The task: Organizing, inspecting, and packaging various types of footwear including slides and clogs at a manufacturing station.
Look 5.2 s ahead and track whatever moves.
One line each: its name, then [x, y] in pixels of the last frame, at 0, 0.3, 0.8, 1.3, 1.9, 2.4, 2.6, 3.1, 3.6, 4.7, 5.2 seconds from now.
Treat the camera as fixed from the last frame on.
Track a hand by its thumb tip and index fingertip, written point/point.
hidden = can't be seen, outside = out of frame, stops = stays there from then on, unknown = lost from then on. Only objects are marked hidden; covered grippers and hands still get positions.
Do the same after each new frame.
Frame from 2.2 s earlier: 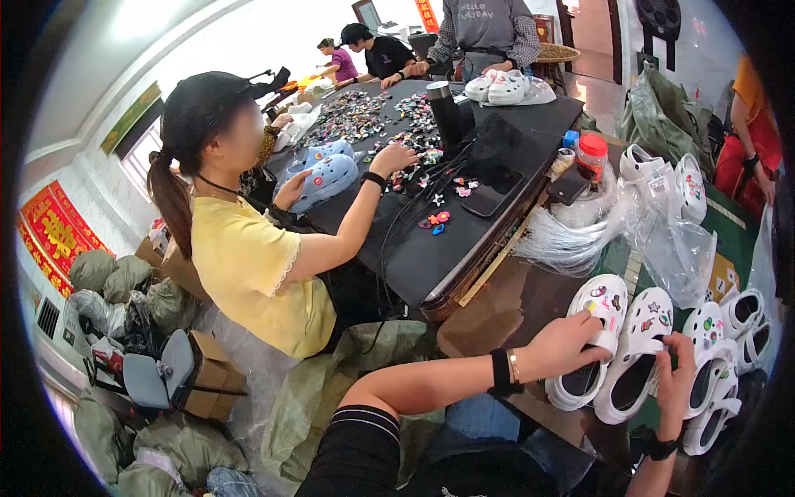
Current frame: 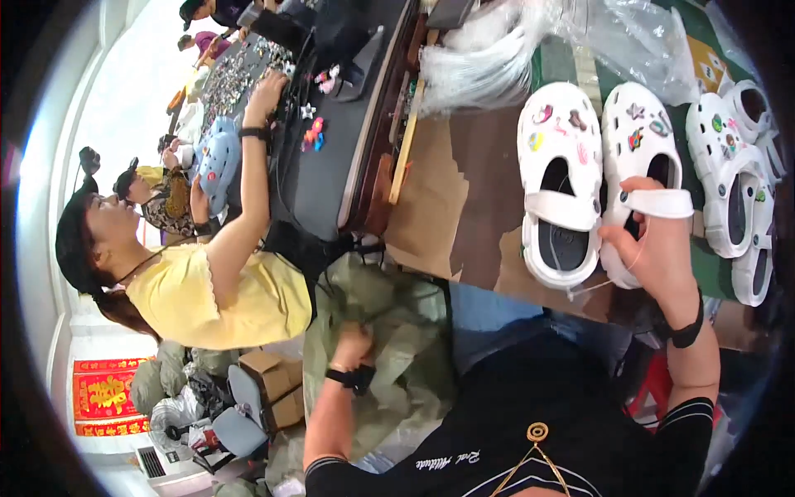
pair of white clogs with charms: [602, 180] [588, 186] [577, 171] hidden [706, 90] stops
grey ribbed slide: hidden hidden hidden hidden hidden [260, 163] [357, 61] [560, 130] stops
grey ribbed slide: hidden hidden hidden hidden hidden [338, 304] [485, 175] [604, 191] stops
clear plastic bag: hidden hidden hidden hidden hidden [275, 220] [423, 123] [577, 173] stops
left hand: [380, 331]/[377, 333] [386, 337]/[384, 332] [391, 302]/[390, 290] [340, 364]/[335, 348] [387, 282]/[397, 252] [278, 303]/[268, 259] [361, 253]/[340, 183] [410, 350]/[415, 337] [376, 378]/[381, 378] [414, 369]/[411, 365] [405, 355]/[402, 357]
right hand: [612, 232]/[632, 194] [584, 234]/[613, 201] [595, 197]/[607, 187] unknown

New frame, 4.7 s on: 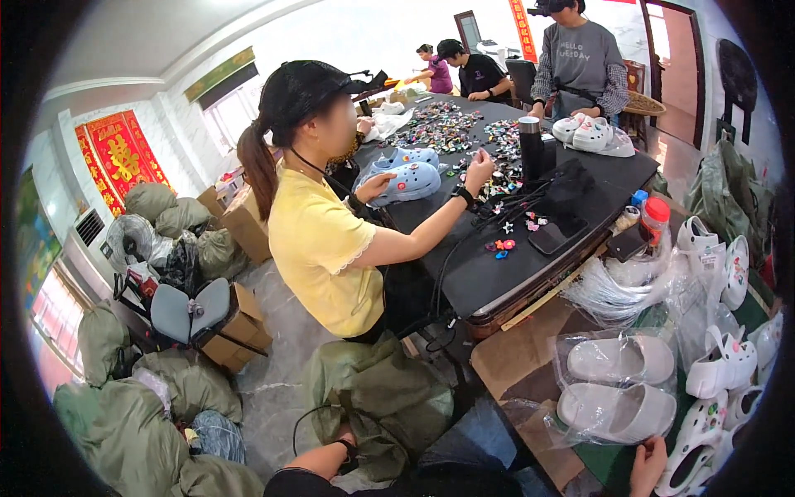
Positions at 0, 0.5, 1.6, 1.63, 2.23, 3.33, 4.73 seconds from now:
pair of yellow ribbed slides: hidden hidden hidden hidden hidden [455, 409] [603, 445]
pair of yellow slides: hidden hidden hidden hidden hidden [531, 349] [620, 320]
clear plastic bag: hidden hidden hidden hidden hidden [430, 423] [601, 443]
clear plastic bag: hidden hidden hidden hidden hidden [519, 346] [618, 317]
left hand: [355, 431]/[355, 427] [385, 418]/[380, 417] [372, 366]/[372, 358] [377, 357]/[377, 349] [392, 178]/[399, 171] [385, 334]/[367, 327] [580, 356]/[577, 347]
right hand: [642, 446]/[649, 440] [642, 453]/[649, 448] [642, 453]/[648, 450] [642, 453]/[648, 451] [636, 440]/[643, 439] [638, 447]/[646, 441] [626, 454]/[637, 441]

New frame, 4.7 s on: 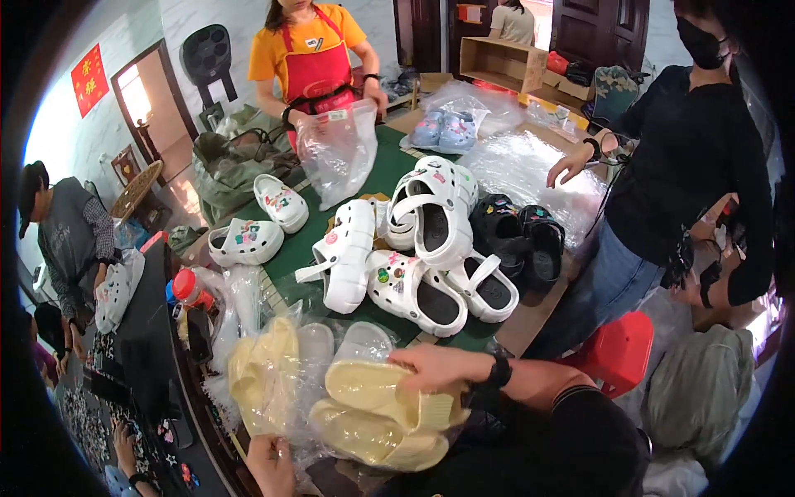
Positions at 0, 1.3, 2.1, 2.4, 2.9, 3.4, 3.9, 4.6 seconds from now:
pair of yellow ribbed slides: [388, 414] [378, 369] [385, 370] [390, 366] [383, 372] [381, 369] [381, 375] [358, 389]
pair of yellow slides: [265, 376] [272, 408] stops
clear plastic bag: [385, 416] [375, 376] [382, 376] [384, 373] [379, 382] [374, 392] [370, 399] [346, 423]
clear plastic bag: [261, 379] [274, 414] stops
left hand: [288, 442]/[280, 437] [326, 425]/[325, 392] [327, 403]/[304, 371] [332, 425]/[327, 408] [374, 420]/[366, 408] [389, 424]/[372, 392] [388, 413]/[372, 394] [376, 424]/[367, 418]
right hand: [402, 388]/[392, 370] [461, 329]/[460, 307] [462, 341]/[453, 335] [462, 339]/[454, 329] [429, 327]/[418, 310] [429, 319]/[419, 320] [420, 332]/[412, 332] [393, 336]/[390, 341]

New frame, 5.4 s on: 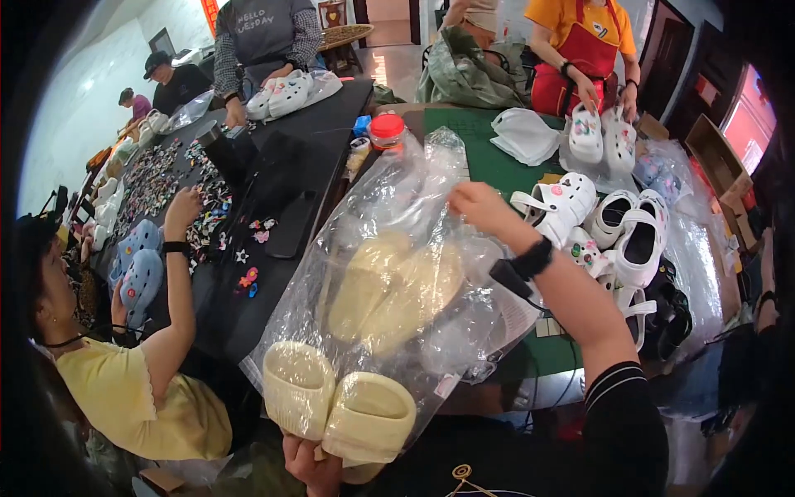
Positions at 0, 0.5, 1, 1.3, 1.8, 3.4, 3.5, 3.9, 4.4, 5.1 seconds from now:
pair of yellow ribbed slides: [335, 408] [342, 410] [344, 408] [353, 400] [371, 349] [431, 211] stops
pair of yellow slides: [395, 292] [395, 292] [423, 254] [462, 219] [468, 169] stops
clear plastic bag: [472, 329] [472, 329] [472, 329] [472, 329] [472, 329] [452, 316] [452, 312] [442, 321] [468, 247] [514, 129]
clear plastic bag: [379, 304] [375, 328] [384, 291] [408, 249] [522, 52] [415, 340] [424, 331] [425, 325] [477, 190] [516, 109]
clear plastic bag: [395, 292] [386, 294] [408, 263] [441, 222] [544, 62] [425, 336] [433, 326] [432, 321] [471, 213] [521, 120]
left hand: [342, 439]/[328, 429] [336, 442]/[325, 431] [338, 440]/[327, 430] [343, 432]/[329, 422] [356, 390]/[348, 377] [416, 387]/[419, 365] [412, 387]/[416, 363] [387, 390]/[384, 376] [385, 387]/[380, 376] [375, 378]/[230, 302]
right hand: [452, 199]/[452, 207] [424, 250]/[430, 250] [451, 184]/[455, 185] [482, 124]/[488, 124] outside [513, 272]/[515, 278] [513, 282]/[517, 287] [515, 270]/[516, 273] [591, 109]/[588, 108] [742, 178]/[737, 172]

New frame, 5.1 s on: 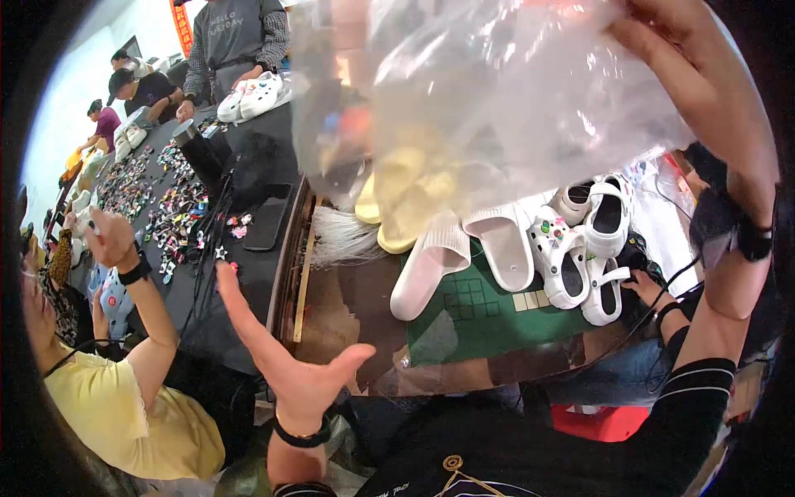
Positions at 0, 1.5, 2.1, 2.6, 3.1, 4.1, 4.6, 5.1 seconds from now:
grey ribbed slide: [430, 263] hidden [432, 245] [457, 231] [590, 10] [423, 358] [395, 317] [394, 324]
grey ribbed slide: [502, 242] [492, 221] [494, 218] [506, 188] [635, 194] [402, 283] [450, 306] [448, 312]
clear plastic bag: [484, 106] [403, 299] [335, 306] [360, 327] [385, 301] [384, 318] stops
clear plastic bag: [484, 93] [392, 293] [322, 300] [350, 326] [379, 300] [376, 320] stops
clear plastic bag: [491, 99] [396, 296] [327, 304] [355, 328] [384, 302] [380, 319] stops
left hand: [372, 345]/[221, 276] [336, 305]/[336, 293] [290, 377]/[273, 362] [310, 389]/[308, 387] [372, 364]/[370, 357] [426, 368]/[384, 328] [396, 321]/[368, 272] [401, 347]/[359, 312]
right hand: [705, 140]/[699, 136] [503, 232]/[506, 219] [451, 261]/[477, 223] [488, 231]/[491, 205] [612, 231]/[609, 201] [413, 302]/[426, 297] [473, 303]/[474, 281] [463, 274]/[466, 249]

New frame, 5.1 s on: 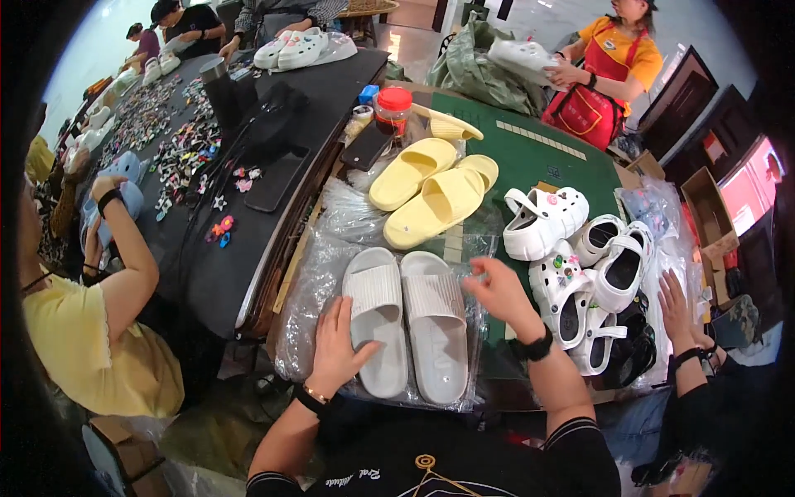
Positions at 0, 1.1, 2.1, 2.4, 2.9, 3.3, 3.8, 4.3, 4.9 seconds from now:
grey ribbed slide: [375, 321] [375, 321] [375, 321] [375, 321] [376, 322] [374, 295] [365, 320] stops
grey ribbed slide: [435, 324] [435, 324] [435, 324] [435, 324] [433, 326] [477, 288] [424, 322] [429, 324] [429, 317]
pair of yellow ribbed slides: [425, 191] [444, 188] [464, 172] [520, 213] [520, 224] stops
left hand: [379, 345]/[346, 299] [390, 338]/[363, 297] [383, 340]/[357, 300] [378, 340]/[352, 298] [356, 339]/[345, 308] [322, 324]/[320, 285] [342, 335]/[333, 296] [348, 360]/[338, 330] [349, 359]/[333, 329]
right hand: [461, 289]/[472, 264] [474, 189]/[484, 190] [492, 178]/[491, 173] [542, 204]/[546, 203] [452, 335]/[456, 295] [520, 301]/[518, 257] [452, 319]/[447, 285] [451, 328]/[455, 292] [443, 309]/[450, 276]

